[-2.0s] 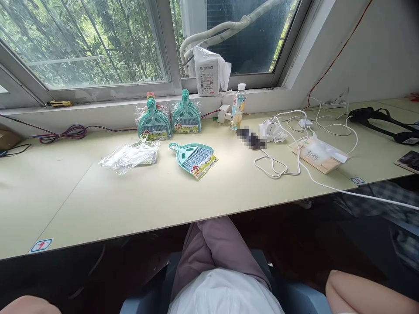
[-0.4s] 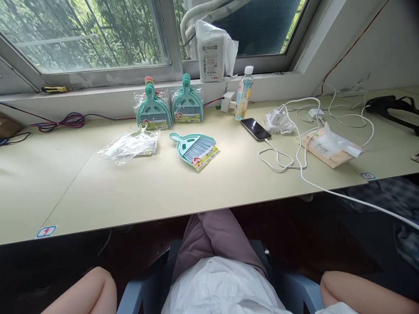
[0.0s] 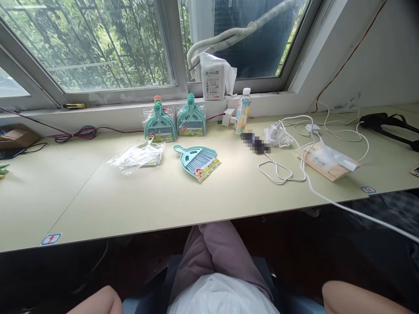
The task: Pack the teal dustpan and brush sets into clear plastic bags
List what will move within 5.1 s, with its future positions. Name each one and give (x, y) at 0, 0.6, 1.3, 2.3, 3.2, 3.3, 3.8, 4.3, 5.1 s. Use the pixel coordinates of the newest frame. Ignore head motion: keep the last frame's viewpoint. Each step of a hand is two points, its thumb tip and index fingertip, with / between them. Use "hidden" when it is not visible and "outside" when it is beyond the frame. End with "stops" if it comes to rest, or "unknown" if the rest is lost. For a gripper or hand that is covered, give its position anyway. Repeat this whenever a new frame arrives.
teal dustpan and brush set: (196, 159) (196, 159) (197, 151) (196, 149) (200, 150) (200, 150) (198, 150) (196, 149) (192, 147)
colorful label card: (208, 169) (208, 169) (211, 168) (207, 169) (210, 169) (210, 169) (208, 173) (208, 175) (208, 178)

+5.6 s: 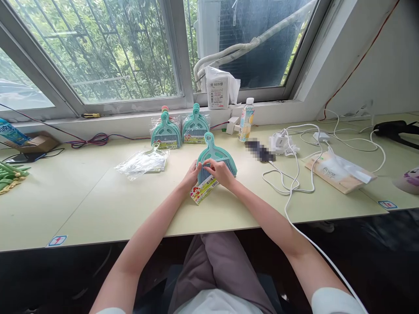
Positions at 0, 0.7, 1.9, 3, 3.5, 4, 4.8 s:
teal dustpan and brush set: (215, 160) (212, 158) (200, 154) (204, 156) (189, 150) stops
colorful label card: (204, 188) (206, 195) (217, 175) (215, 178) (228, 185) (234, 230) (214, 258)
left hand: (201, 162)/(206, 162) (199, 160)/(202, 160) (195, 163)/(190, 156) (198, 165)/(195, 156) (186, 160)/(180, 152) stops
right hand: (204, 167)/(203, 166) (204, 172)/(202, 173) (218, 159)/(217, 155) (219, 159)/(219, 161) (227, 168)/(224, 162) (225, 197)/(222, 188) (211, 236)/(208, 235)

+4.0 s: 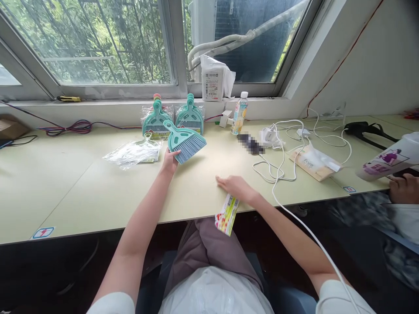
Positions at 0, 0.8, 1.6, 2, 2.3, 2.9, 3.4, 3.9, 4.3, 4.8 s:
teal dustpan and brush set: (185, 142) (183, 144) (188, 145) (188, 146) (189, 146) (189, 146) (189, 146) (189, 147) (192, 148) (202, 151)
colorful label card: (227, 215) (210, 239) (234, 256) (233, 256) (234, 255) (233, 254) (236, 250) (256, 245) (215, 241) (204, 161)
left hand: (181, 151)/(176, 143) (180, 153)/(173, 144) (183, 155)/(178, 146) (184, 155)/(180, 146) (185, 154)/(179, 145) (185, 155)/(179, 146) (185, 155)/(179, 146) (185, 155)/(180, 145) (186, 152)/(182, 147) (201, 160)/(197, 151)
right hand: (219, 185)/(216, 178) (206, 220)/(204, 220) (227, 228)/(227, 232) (224, 228)/(222, 230) (227, 229)/(225, 231) (228, 227)/(226, 228) (233, 222)/(231, 222) (248, 217)/(246, 213) (204, 204)/(197, 200) (216, 143)/(213, 140)

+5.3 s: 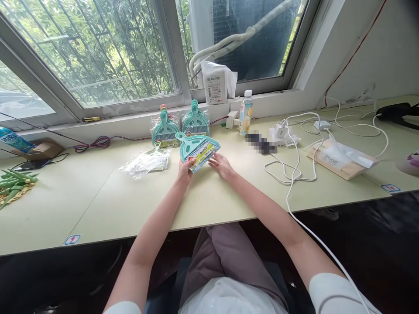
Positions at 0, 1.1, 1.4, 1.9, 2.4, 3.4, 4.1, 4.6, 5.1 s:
teal dustpan and brush set: (198, 149) (205, 148) (204, 149) (203, 153) (196, 160) (194, 163) (194, 160) (199, 149) (202, 146)
colorful label card: (202, 156) (209, 152) (208, 153) (207, 156) (203, 163) (201, 165) (200, 163) (205, 154) (207, 153)
clear plastic bag: (143, 163) (143, 163) (144, 166) (161, 158) (157, 158) (161, 152) (172, 149) (179, 135) (193, 138)
left hand: (197, 159)/(190, 152) (176, 153)/(168, 146) (161, 166)/(160, 162) (173, 162)/(179, 162) (163, 158)/(165, 157) (159, 157)/(162, 154) (172, 153)/(174, 151) (173, 148)/(161, 144) (191, 154)/(194, 151)
right hand: (213, 151)/(212, 152) (212, 155)/(212, 153) (211, 155)/(211, 153) (209, 157)/(209, 156) (206, 162)/(205, 161) (204, 164)/(203, 162) (204, 163)/(203, 161) (206, 157)/(208, 156) (209, 154)/(210, 153)

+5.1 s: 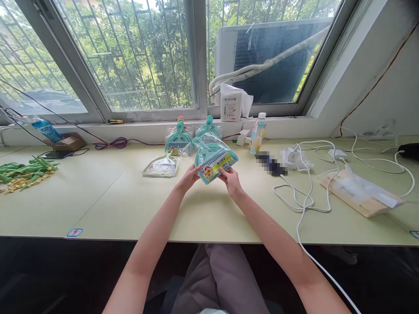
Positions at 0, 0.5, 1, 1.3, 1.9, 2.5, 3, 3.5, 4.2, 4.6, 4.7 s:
teal dustpan and brush set: (213, 159) (215, 157) (213, 157) (217, 159) (216, 159) (213, 158) (221, 156) stops
clear plastic bag: (206, 150) (212, 151) (211, 152) (216, 155) (215, 156) (213, 155) (220, 153) (217, 156) stops
left hand: (202, 165)/(205, 162) (213, 173)/(212, 164) (209, 170)/(210, 165) (214, 176)/(216, 167) (212, 176)/(213, 167) (210, 173)/(211, 167) (219, 176)/(222, 169) (211, 169)/(213, 164) (210, 167)/(216, 164) stops
right hand: (219, 167)/(220, 166) (221, 167)/(222, 165) (221, 166)/(221, 166) (229, 162)/(226, 167) (230, 160)/(225, 164) (219, 167)/(221, 165) (226, 163)/(228, 162) (222, 165)/(224, 164) stops

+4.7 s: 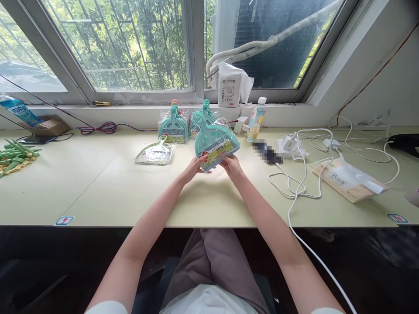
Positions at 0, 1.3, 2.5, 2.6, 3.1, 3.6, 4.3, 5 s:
teal dustpan and brush set: (215, 144) (212, 144) (210, 152) (210, 152) (213, 144) (203, 130) (202, 124) (202, 122)
colorful label card: (217, 154) (216, 152) (212, 159) (212, 160) (214, 152) (203, 142) (202, 134) (202, 131)
clear plastic bag: (215, 144) (212, 144) (210, 152) (210, 152) (213, 144) (203, 130) (202, 124) (202, 122)
left hand: (208, 156)/(213, 154) (206, 160)/(207, 154) (202, 164)/(206, 165) (203, 164)/(206, 165) (202, 158)/(200, 158) (190, 144)/(191, 142) (200, 141)/(202, 139) (200, 136)/(203, 134)
right hand: (219, 153)/(220, 150) (222, 150)/(221, 153) (227, 152)/(229, 147) (226, 154)/(229, 147) (229, 153)/(236, 146) (218, 143)/(215, 138) (209, 136)/(215, 128) (213, 131)/(216, 126)

